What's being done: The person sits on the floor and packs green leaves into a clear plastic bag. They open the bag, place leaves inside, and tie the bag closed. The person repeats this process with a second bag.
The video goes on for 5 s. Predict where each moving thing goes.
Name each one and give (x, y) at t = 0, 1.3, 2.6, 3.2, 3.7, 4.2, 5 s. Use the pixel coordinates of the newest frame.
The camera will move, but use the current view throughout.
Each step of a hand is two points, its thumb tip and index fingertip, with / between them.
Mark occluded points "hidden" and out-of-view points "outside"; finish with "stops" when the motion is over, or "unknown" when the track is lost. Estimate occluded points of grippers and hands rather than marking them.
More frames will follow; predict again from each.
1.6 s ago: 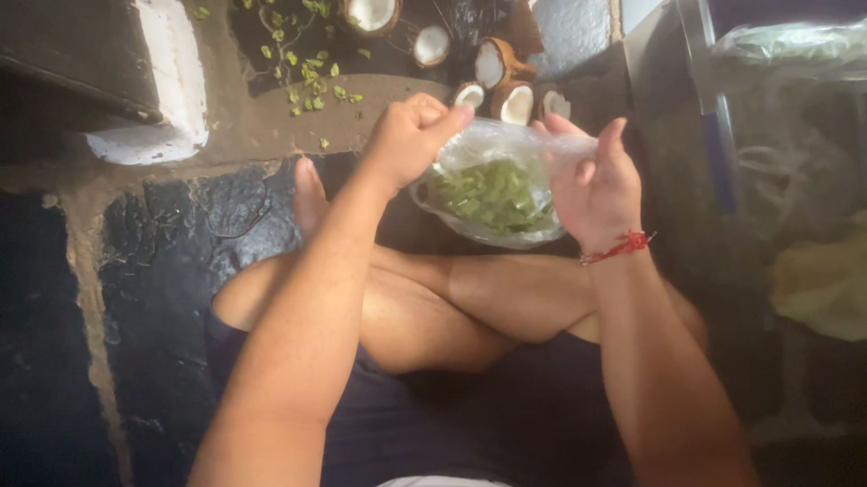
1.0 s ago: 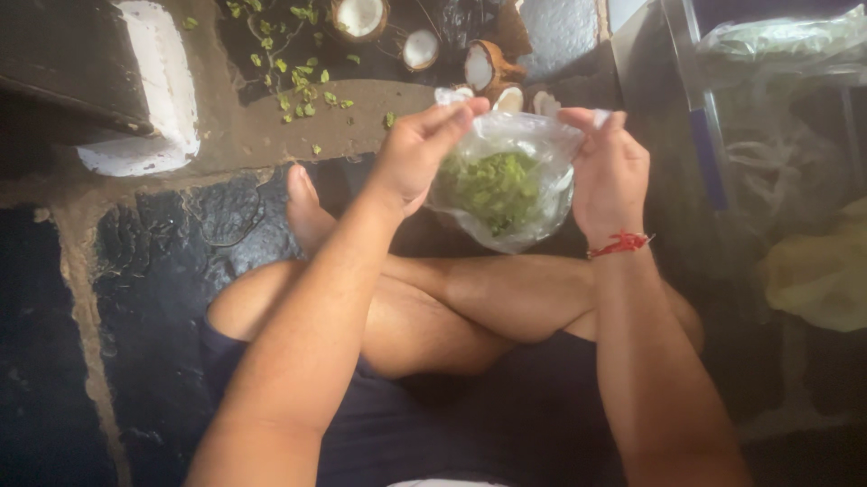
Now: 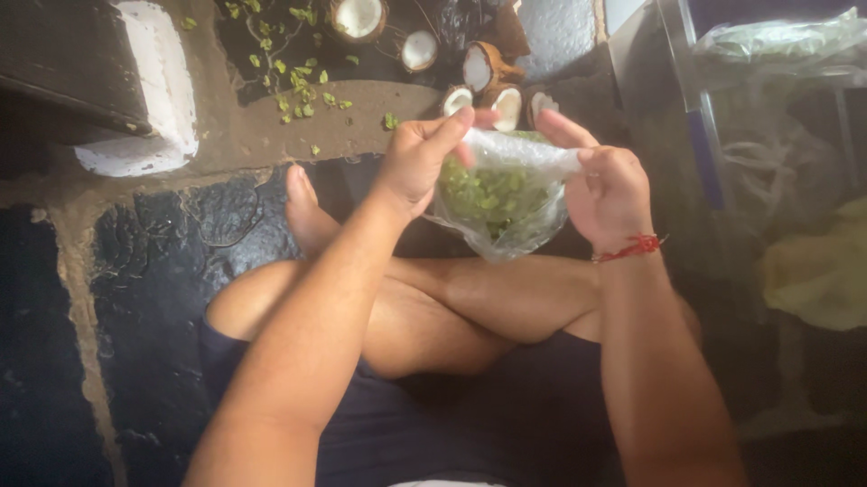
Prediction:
small clear plastic bag of green leaves: (501, 187) (500, 174) (497, 174) (499, 173) (497, 186) (499, 182) (499, 160)
left hand: (465, 116)/(464, 163) (472, 201)/(483, 164) (478, 184)/(485, 161) (477, 183)/(483, 160) (482, 169)/(486, 124) (467, 145)/(454, 139) (512, 200)/(495, 214)
right hand: (591, 155)/(588, 183) (477, 216)/(494, 151) (474, 213)/(487, 151) (475, 213)/(489, 153) (499, 190)/(514, 139) (541, 179)/(558, 172) (518, 162)/(500, 168)

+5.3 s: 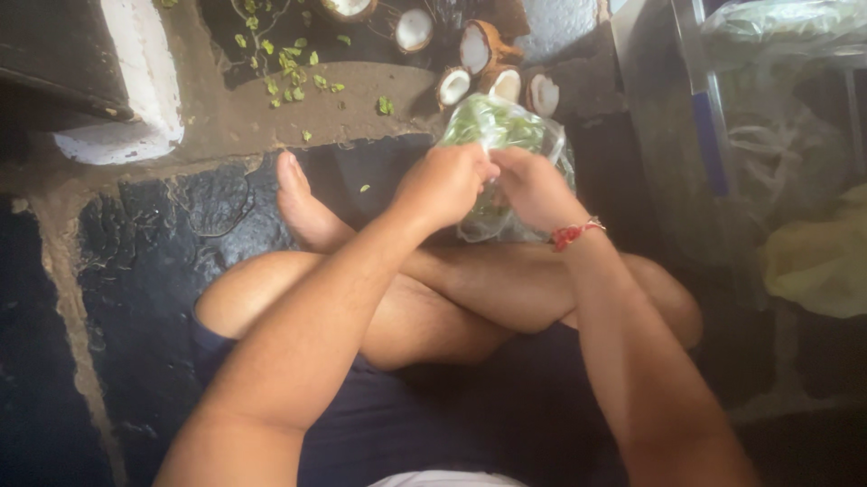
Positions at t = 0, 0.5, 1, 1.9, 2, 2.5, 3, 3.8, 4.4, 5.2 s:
small clear plastic bag of green leaves: (488, 135) (480, 167) (494, 179) (483, 166) (482, 168) (492, 172) (493, 155) (480, 155) stops
left hand: (491, 170)/(482, 174) (499, 163)/(477, 154) (497, 173)/(487, 162) (486, 151)/(495, 142) (486, 157)/(499, 145) (492, 154)/(509, 142) (443, 127)/(452, 132) (466, 154)/(461, 141) (462, 161)/(472, 143) (471, 161)/(469, 132)
right hand: (491, 172)/(476, 169) (484, 183)/(477, 172) (509, 153)/(517, 142) (502, 164)/(488, 160) (506, 167)/(486, 161) (507, 175)/(497, 160) (538, 145)/(544, 145) (504, 164)/(511, 146) (490, 175)/(494, 159) (485, 175)/(499, 162)

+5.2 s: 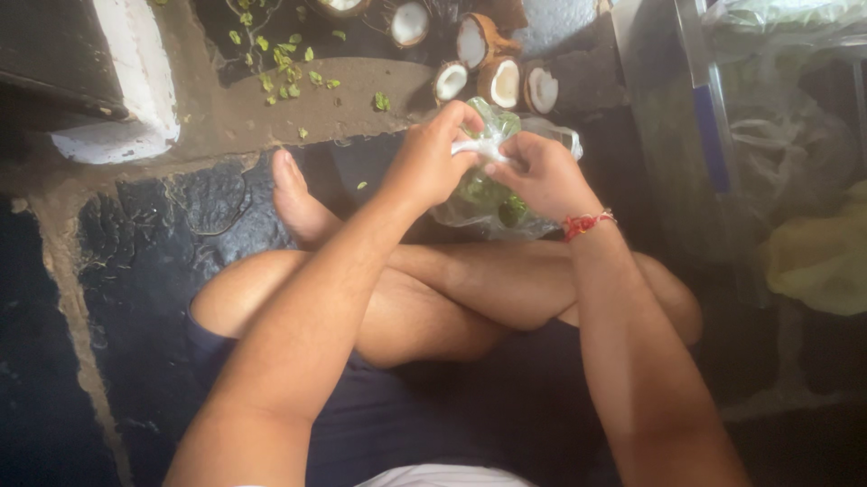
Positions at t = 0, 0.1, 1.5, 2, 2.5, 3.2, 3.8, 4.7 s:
small clear plastic bag of green leaves: (485, 152) (484, 152) (482, 152) (482, 150) (483, 150) (288, 77) (181, 240) (167, 221)
clear plastic handled bag of green leaves: (507, 200) (507, 200) (507, 200) (507, 200) (507, 200) (507, 200) (526, 188) (510, 157)
left hand: (475, 159)/(473, 129) (477, 156)/(474, 128) (476, 153)/(475, 125) (473, 155)/(478, 129) (483, 159)/(491, 141) (275, 104)/(266, 73) (177, 251)/(154, 222) (429, 231)/(434, 236)
right hand: (491, 173)/(505, 160) (490, 171)/(499, 156) (491, 166)/(498, 159) (485, 174)/(503, 162) (504, 168)/(503, 157) (559, 120)/(574, 115) (548, 136)/(563, 120) (589, 101)/(624, 86)

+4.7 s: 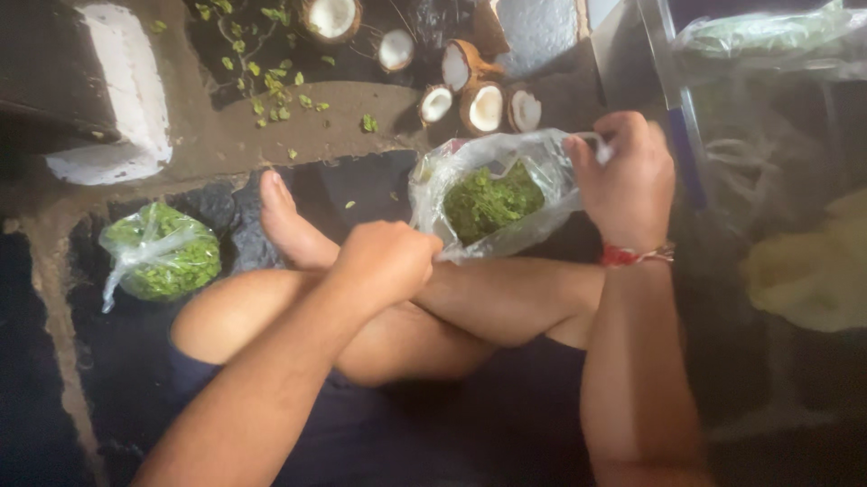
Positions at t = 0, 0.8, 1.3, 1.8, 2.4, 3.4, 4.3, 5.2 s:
clear plastic handled bag of green leaves: (496, 195) (460, 195) (463, 198) (483, 210) stops
sprig of green leaves: hidden hidden hidden (505, 199) (502, 198) (497, 190) (489, 175) (524, 166)
left hand: (419, 260)/(424, 264) (417, 267)/(418, 271) (449, 249)/(438, 244) (491, 224)/(506, 176) (483, 196)/(483, 193) (479, 185)/(479, 182) (466, 172)/(472, 173) (371, 103)/(380, 101)
right hand: (572, 137)/(605, 125) (499, 185)/(503, 191) (529, 208)/(528, 198) (529, 206)/(527, 196) (537, 199)/(533, 189) (500, 203)/(509, 199) (506, 191)/(516, 162) (520, 177)/(518, 161)

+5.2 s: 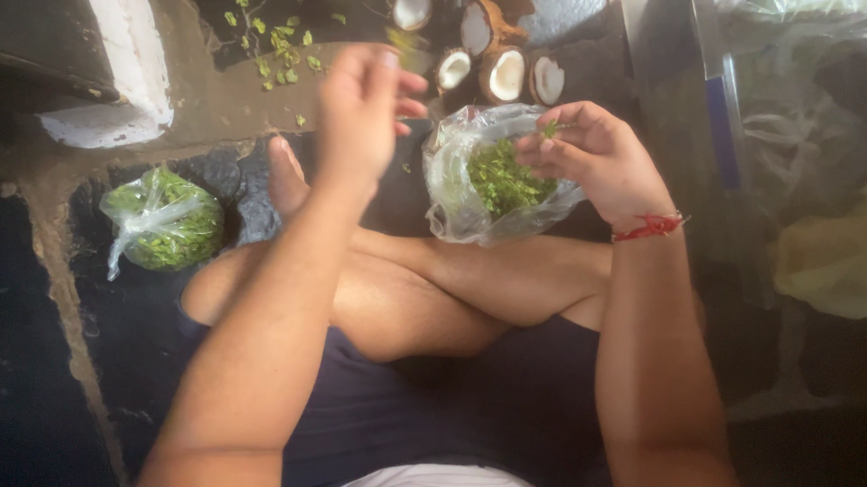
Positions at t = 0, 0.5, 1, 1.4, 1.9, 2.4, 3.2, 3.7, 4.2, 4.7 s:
sprig of green leaves: (549, 131) (527, 141) (515, 148) (511, 148) (505, 152) (502, 149) (524, 131) (503, 142) hidden hidden
left hand: (386, 58)/(396, 58) (486, 143)/(480, 123) (502, 152)/(494, 150) (506, 165)/(499, 157) (495, 154)/(490, 153) (493, 151)/(486, 152) (355, 85)/(347, 37) (491, 155)/(486, 154) (359, 124)/(369, 85) (423, 133)/(419, 96)
right hand: (544, 143)/(543, 125) (528, 156)/(522, 130) (514, 162)/(507, 133) (509, 164)/(504, 135) (510, 167)/(497, 141) (511, 158)/(505, 138) (534, 142)/(531, 126) (517, 156)/(517, 132) (558, 161)/(554, 158) (527, 178)/(525, 175)

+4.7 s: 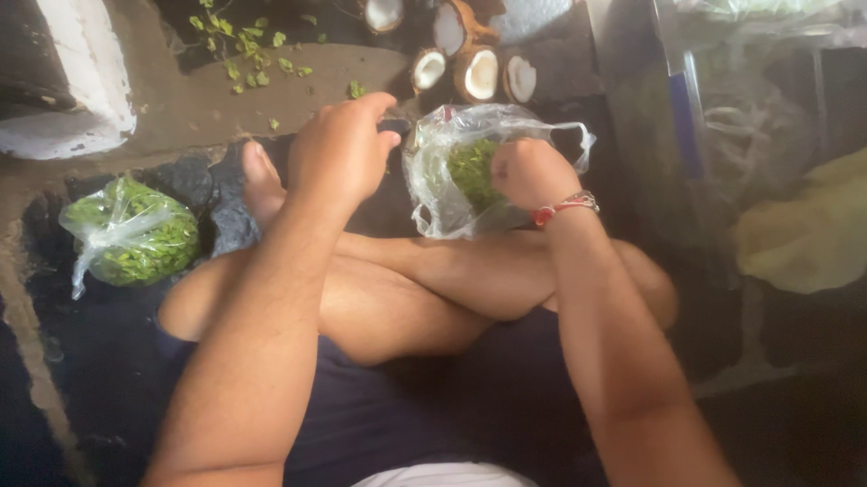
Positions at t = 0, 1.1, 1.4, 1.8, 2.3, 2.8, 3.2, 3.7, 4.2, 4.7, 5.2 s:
left hand: (396, 136)/(390, 99) (476, 172)/(476, 165) (481, 180)/(493, 149) (483, 154)/(489, 140) (370, 105)/(367, 106) (450, 159)/(460, 129) (438, 154)/(451, 124) (408, 135)/(429, 136) (465, 152)/(461, 148) (299, 67)/(293, 32) (424, 158)/(418, 154)
right hand: (501, 177)/(499, 175) (523, 175)/(522, 166) (531, 166)/(525, 157) (499, 155)/(489, 156) (524, 149)/(526, 146) (460, 139)/(451, 152) (464, 144)/(459, 150) (476, 166)/(471, 167) (469, 153)/(462, 152) (499, 142)/(487, 139) (541, 161)/(566, 113)

